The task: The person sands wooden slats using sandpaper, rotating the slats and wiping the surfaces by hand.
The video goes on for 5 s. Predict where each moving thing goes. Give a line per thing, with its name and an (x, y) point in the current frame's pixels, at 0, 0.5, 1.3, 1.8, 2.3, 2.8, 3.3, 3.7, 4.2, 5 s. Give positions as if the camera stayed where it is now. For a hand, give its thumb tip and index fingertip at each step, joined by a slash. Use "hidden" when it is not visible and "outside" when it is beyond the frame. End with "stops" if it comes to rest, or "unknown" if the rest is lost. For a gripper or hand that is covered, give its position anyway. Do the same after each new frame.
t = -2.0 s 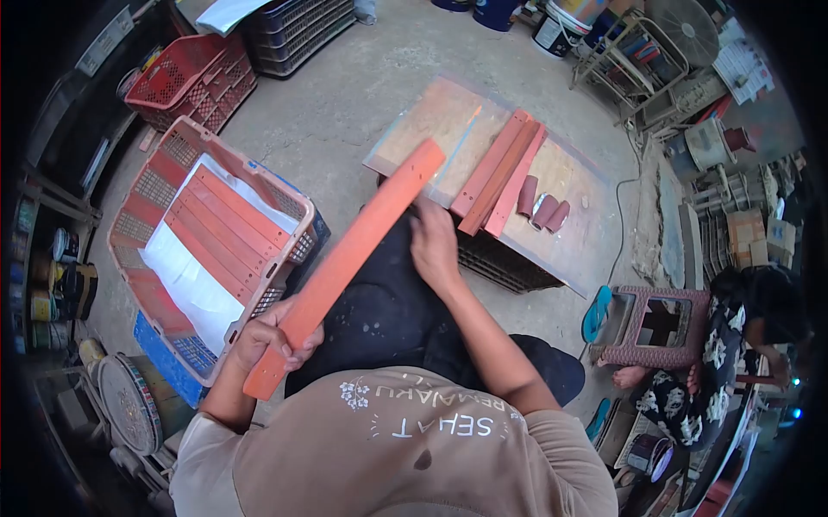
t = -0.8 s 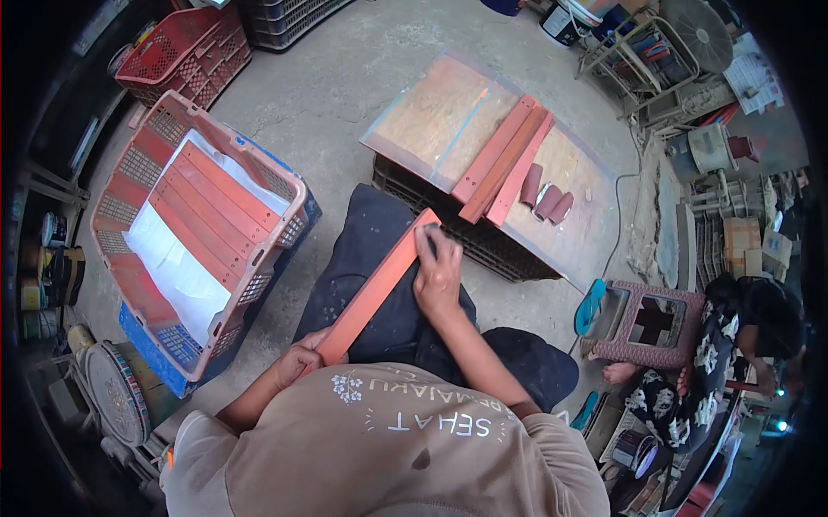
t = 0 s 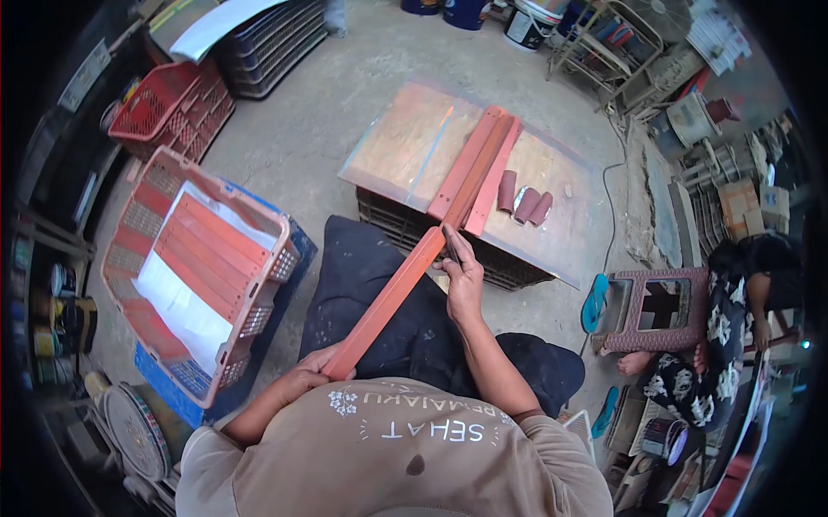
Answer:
orange-red wooden slat: (386, 304) (462, 294) (471, 314) (443, 325) (477, 271) (497, 243) (495, 238) (491, 249) (514, 250) (541, 215)
dark gray sandpaper piece: (450, 246) (545, 274) (564, 289) (533, 284) hidden hidden hidden hidden hidden (555, 236)
left hand: (335, 389)/(360, 342) (430, 359)/(456, 305) (448, 363)/(475, 325) (447, 345)/(475, 307) (496, 257)/(522, 255) (505, 238)/(529, 224) (495, 238)/(528, 214) (494, 247)/(523, 229) (523, 245)/(529, 228) (536, 187)/(562, 193)
right hand: (444, 264)/(446, 226) (529, 289)/(549, 253) (547, 302)/(564, 276) (525, 309)/(531, 280) (538, 277)/(543, 243) (538, 251)/(541, 214) (540, 241)/(546, 199) (546, 240)/(554, 204) (548, 247)/(559, 221) (530, 223)/(520, 225)

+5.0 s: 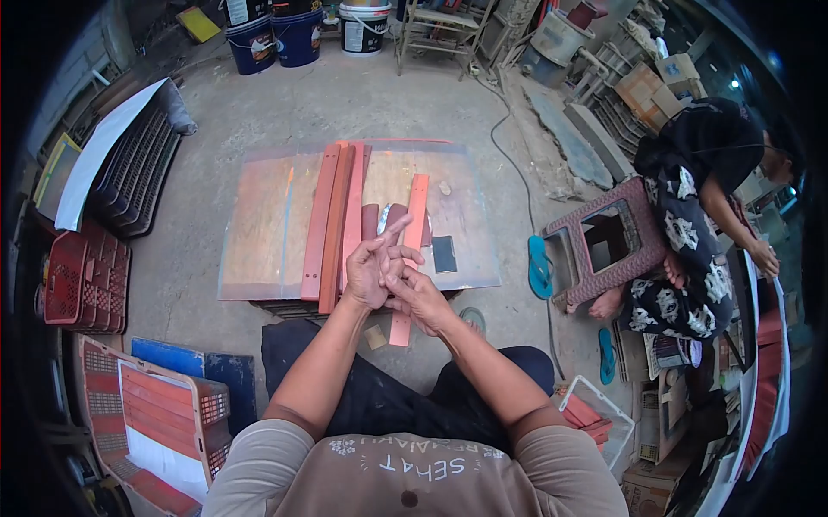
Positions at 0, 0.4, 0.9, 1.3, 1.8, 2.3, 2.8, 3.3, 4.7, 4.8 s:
left hand: (372, 236)/(413, 218) (330, 242)/(415, 266) (306, 240)/(376, 243) (354, 271)/(377, 295) (353, 263)/(359, 292) (347, 267)/(351, 282) (402, 295)/(399, 305) (400, 295)/(408, 308) (378, 256)/(390, 268) (384, 260)/(388, 261)
right hand: (390, 273)/(384, 277) (371, 318)/(356, 307) (370, 282)/(352, 272) (342, 311)/(340, 275) (338, 306)/(334, 283) (339, 292)/(334, 277) (403, 247)/(362, 249) (404, 256)/(395, 276) (396, 249)/(396, 267) (393, 257)/(398, 236)

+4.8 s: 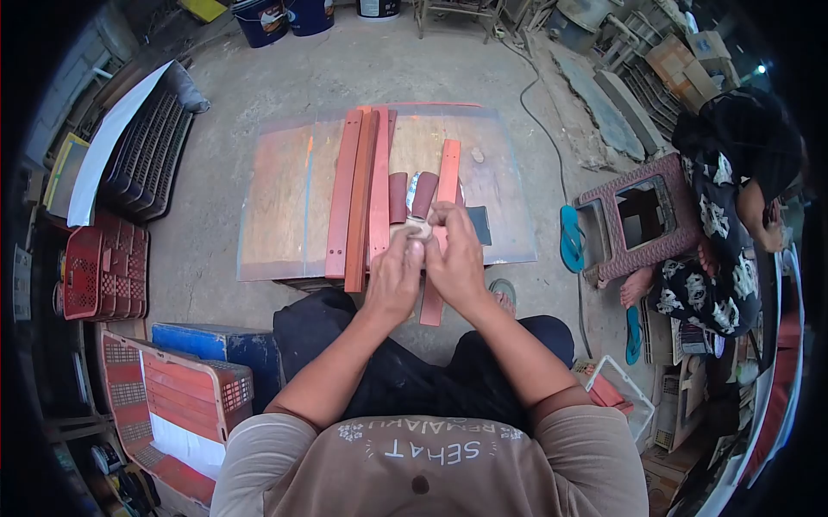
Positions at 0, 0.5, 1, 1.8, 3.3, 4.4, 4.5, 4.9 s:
orange-red wooden slat: (446, 196) (446, 196) (446, 196) (446, 196) (446, 196) (444, 232) stops
left hand: (417, 240)/(420, 239) (440, 276)/(434, 274) (418, 298)/(432, 217) (105, 210)/(107, 203) unknown
right hand: (426, 235)/(432, 212) (399, 266)/(397, 213) (396, 286)/(410, 326) (425, 262)/(427, 291) (683, 415)/(715, 305) (471, 235)/(478, 214) (464, 241)/(475, 221) (488, 224)/(493, 215)

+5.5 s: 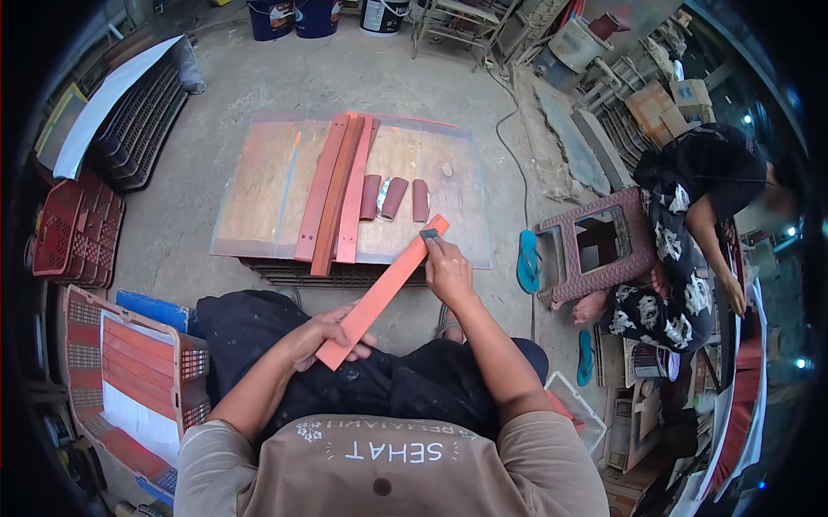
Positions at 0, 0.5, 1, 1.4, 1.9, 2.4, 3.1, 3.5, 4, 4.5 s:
orange-red wooden slat: (384, 291) (383, 276) (394, 256) (393, 257) (390, 258) (387, 255) (391, 254) (398, 261) (385, 250) (399, 219)
dark gray sandpaper piece: (430, 237) (430, 221) (447, 191) (448, 198) (455, 195) (467, 191) hidden hidden hidden hidden
left hand: (347, 337)/(367, 315) (380, 283)/(410, 262) (379, 284)/(412, 245) (375, 288)/(410, 245) (375, 287)/(410, 245) (368, 292)/(404, 254) (370, 297)/(408, 245) (374, 302)/(412, 252) (362, 272)/(391, 246) (363, 244)/(380, 247)
right hand: (434, 262)/(431, 240) (448, 255)/(431, 223) (448, 231)/(446, 188) (453, 231)/(453, 188) (454, 221)/(456, 182) (454, 212)/(463, 176) (465, 194)/(482, 155) (486, 200)/(502, 166) (448, 231)/(445, 192) (434, 233)/(429, 201)

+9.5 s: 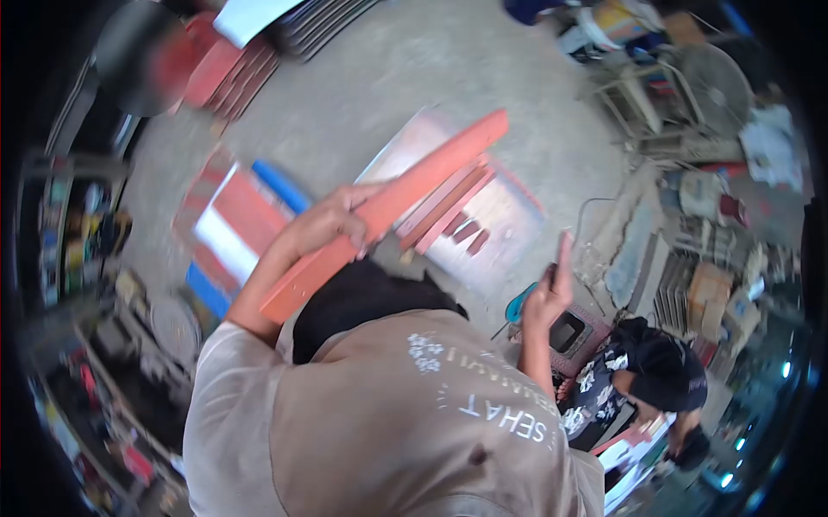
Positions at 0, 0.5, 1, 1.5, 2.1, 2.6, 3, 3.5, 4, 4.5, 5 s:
orange-red wooden slat: (382, 209) (490, 207) (526, 246) (536, 261) (525, 248) (520, 250) (514, 252) (586, 269) (656, 305) (563, 341) (573, 297)
dark gray sandpaper piece: (551, 277) hidden hidden hidden hidden (566, 256) (593, 265) (620, 274) (682, 306) (570, 278) (600, 308)
left hand: (357, 245)/(409, 193) (437, 227)/(504, 210) (457, 261)/(528, 254) (467, 272)/(536, 258) (476, 253)/(528, 259) (475, 252)/(524, 259) (461, 260)/(515, 262) (523, 277)/(590, 257) (600, 273)/(586, 274) (538, 276)/(509, 305) (490, 282)/(537, 284)
right hand: (552, 269)/(566, 235) (583, 246)/(616, 206) (607, 288)/(649, 258) (595, 303)/(636, 275) (589, 291)/(620, 261) (560, 292)/(584, 259) (589, 300)/(617, 275) (626, 290)/(623, 255) (669, 328)/(664, 292) (545, 302)/(575, 272) (571, 330)/(609, 312)

